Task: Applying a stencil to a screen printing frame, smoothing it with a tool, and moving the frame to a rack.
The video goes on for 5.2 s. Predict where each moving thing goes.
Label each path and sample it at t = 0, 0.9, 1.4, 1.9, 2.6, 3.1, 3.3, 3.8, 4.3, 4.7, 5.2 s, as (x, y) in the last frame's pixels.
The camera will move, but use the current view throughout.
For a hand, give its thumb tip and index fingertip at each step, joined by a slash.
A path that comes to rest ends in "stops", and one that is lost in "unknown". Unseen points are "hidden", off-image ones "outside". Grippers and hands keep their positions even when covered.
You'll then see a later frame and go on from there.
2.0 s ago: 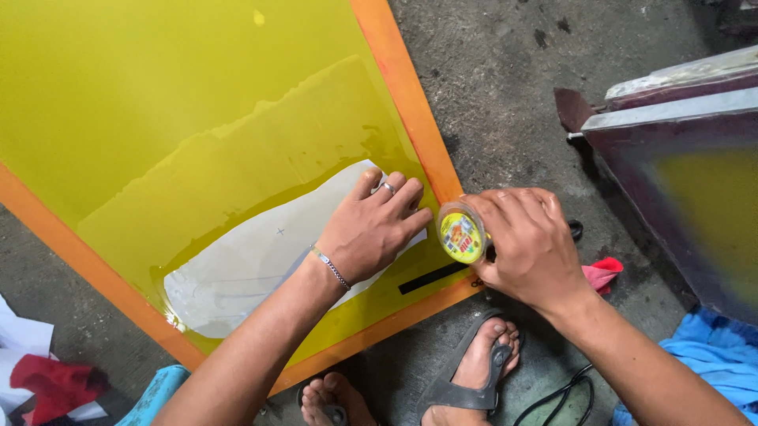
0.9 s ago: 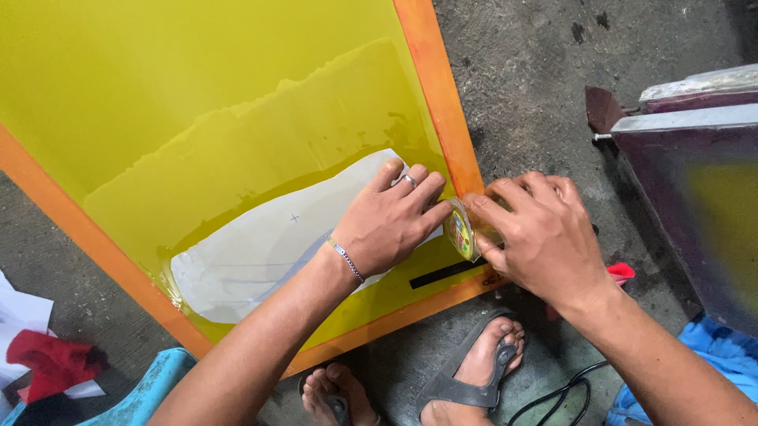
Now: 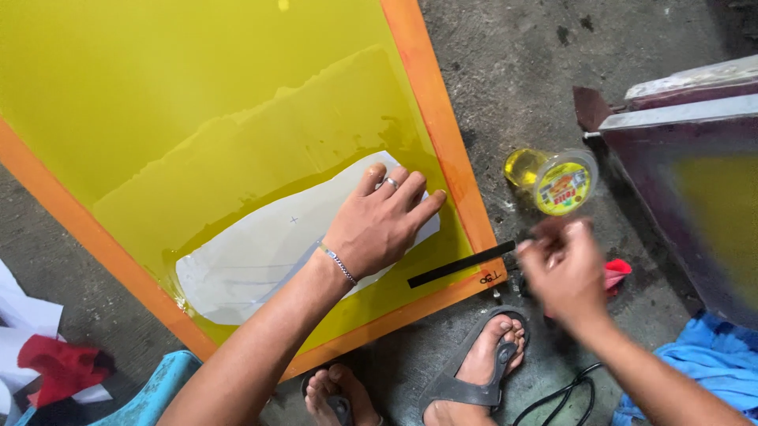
flat black smoothing strip: (462, 264) (464, 277) (482, 228) (475, 221) (443, 238) (437, 239) (396, 250) (393, 238) (416, 233) (417, 227) (394, 211)
left hand: (418, 203)/(429, 201) (415, 212)/(419, 211) (417, 210)/(417, 211) (418, 224)/(415, 218) (398, 230)/(407, 202) (391, 238)/(400, 206) (365, 265)/(366, 235) (347, 318)/(350, 293) (351, 313)/(349, 292) stops
right hand: (525, 246)/(540, 235) (480, 287)/(484, 277) (487, 248)/(484, 224) (481, 246)/(484, 219) (447, 257)/(443, 229) (445, 261)/(435, 223) (419, 288)/(394, 255) (402, 274)/(397, 244) (412, 262)/(417, 236) (410, 256)/(417, 233) (394, 245)/(396, 219)

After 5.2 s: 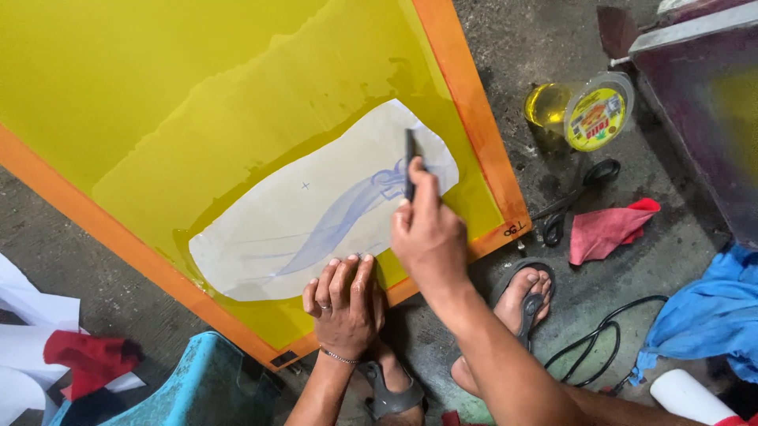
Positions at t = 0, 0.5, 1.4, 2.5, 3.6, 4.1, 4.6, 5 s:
flat black smoothing strip: (410, 166) (403, 213) (441, 174) (406, 174) (449, 173) (438, 201) (277, 263) (280, 273)
left hand: (371, 277)/(367, 258) (373, 277)/(368, 258) (375, 282)/(369, 260) (372, 279)/(367, 260) (372, 280)/(366, 259) (372, 289)/(371, 268) (305, 323)/(289, 303) (297, 321)/(281, 300)
right hand: (411, 205)/(410, 177) (412, 260)/(411, 226) (502, 201)/(459, 178) (409, 232)/(412, 188) (443, 213)/(454, 171) (442, 228)/(451, 195) (327, 272)/(290, 271) (327, 290)/(289, 283)

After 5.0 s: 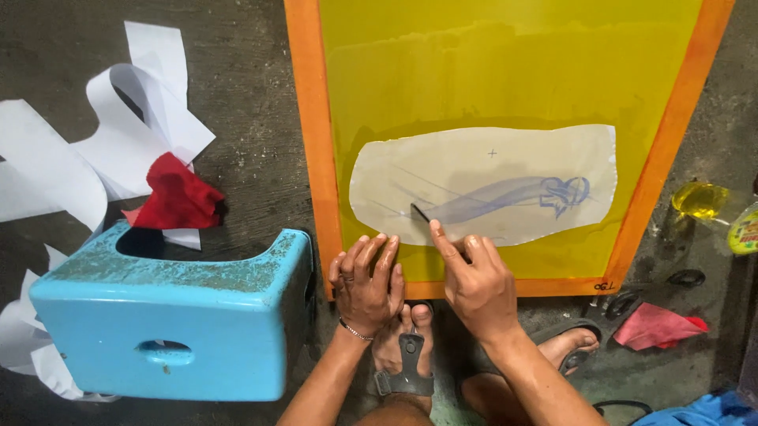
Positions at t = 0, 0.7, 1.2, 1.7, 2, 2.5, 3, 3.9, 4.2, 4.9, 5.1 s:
flat black smoothing strip: (423, 214) (422, 212) (421, 216) (417, 218) (417, 221) (417, 221) (404, 234) (402, 224) (395, 220) (365, 221) (383, 187)
left hand: (398, 265)/(398, 239) (398, 263)/(398, 237) (398, 264)/(397, 238) (398, 263)/(396, 238) (398, 264)/(397, 238) (398, 264)/(397, 238) (397, 264)/(396, 237) (398, 265)/(393, 238) (397, 264)/(387, 239) (386, 265)/(382, 251) (384, 266)/(383, 250)
right hand: (456, 251)/(431, 227) (458, 244)/(430, 222) (457, 251)/(431, 227) (454, 251)/(426, 227) (453, 253)/(425, 229) (455, 252)/(426, 228) (443, 261)/(412, 240) (442, 254)/(415, 235) (433, 246)/(404, 226) (404, 247)/(373, 230) (420, 220)/(392, 199)

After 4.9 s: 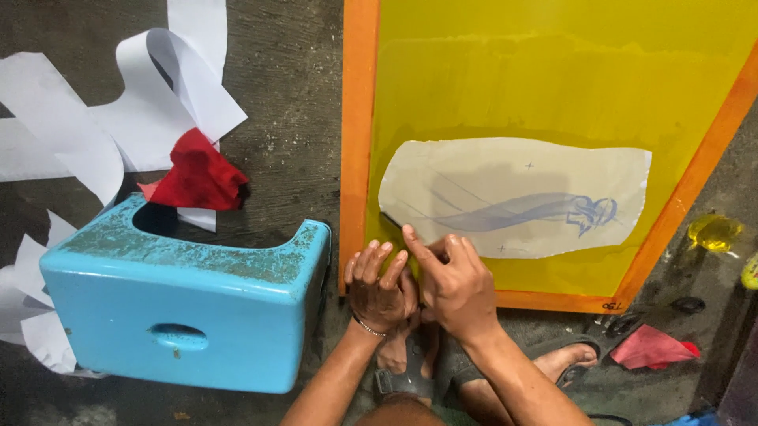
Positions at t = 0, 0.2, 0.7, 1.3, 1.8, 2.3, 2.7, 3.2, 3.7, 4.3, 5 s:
flat black smoothing strip: (394, 222) (416, 190) (420, 172) (397, 198) (415, 181) (540, 220) (489, 220) (555, 228) (571, 227) (576, 214) (608, 230)
left hand: (405, 267)/(405, 254) (403, 268)/(406, 253) (398, 270)/(406, 254) (403, 270)/(406, 250) (402, 255)/(384, 226) (417, 229)/(401, 196) (427, 232)/(400, 197) (433, 232)/(404, 196) stops
right hand: (430, 252)/(402, 232) (449, 227)/(425, 202) (450, 213)/(427, 184) (432, 241)/(410, 213) (433, 223)/(433, 186) (528, 256)/(554, 212) (479, 274)/(504, 229) (530, 273)/(568, 243) (543, 268)/(580, 238) (552, 267)/(592, 224) (579, 270)/(619, 239)

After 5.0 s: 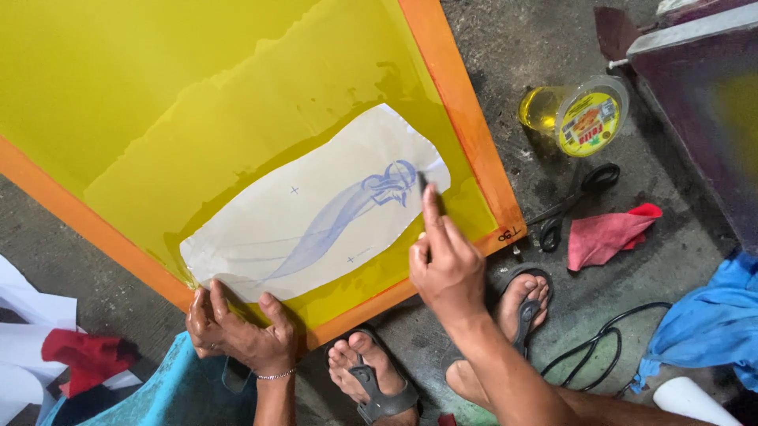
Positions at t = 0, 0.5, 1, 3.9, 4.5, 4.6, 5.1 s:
flat black smoothing strip: (423, 186) (431, 183) (373, 168) (361, 99) (327, 228) (337, 221) (439, 202)
left hand: (262, 297)/(214, 285) (263, 297)/(214, 285) (262, 296)/(212, 285) outside (289, 288)/(238, 241) (293, 291)/(223, 246) (284, 301)/(206, 286)
right hand: (429, 235)/(429, 193) (437, 225)/(440, 180) (391, 226)/(384, 180) (294, 169)/(305, 167) (375, 288)/(334, 236) (379, 285)/(338, 228) (440, 245)/(444, 187)

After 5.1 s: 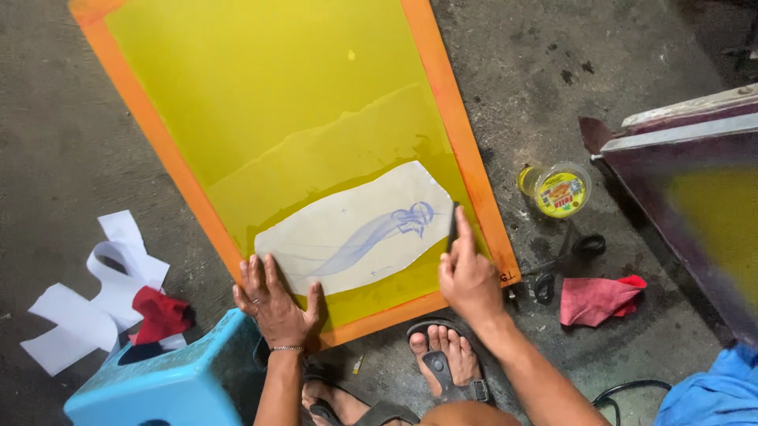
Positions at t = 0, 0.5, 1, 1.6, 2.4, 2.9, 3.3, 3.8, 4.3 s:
flat black smoothing strip: (452, 225) (450, 230) (449, 223) (439, 200) (388, 198) (354, 199) (388, 181) (419, 182) (463, 180)
right hand: (449, 259)/(457, 213) (450, 260)/(455, 225) (448, 254)/(453, 219) (442, 235)/(447, 195) (400, 238)/(392, 202) (375, 240)/(360, 203) (405, 223)/(393, 188) (428, 211)/(422, 178) (463, 210)/(469, 175)

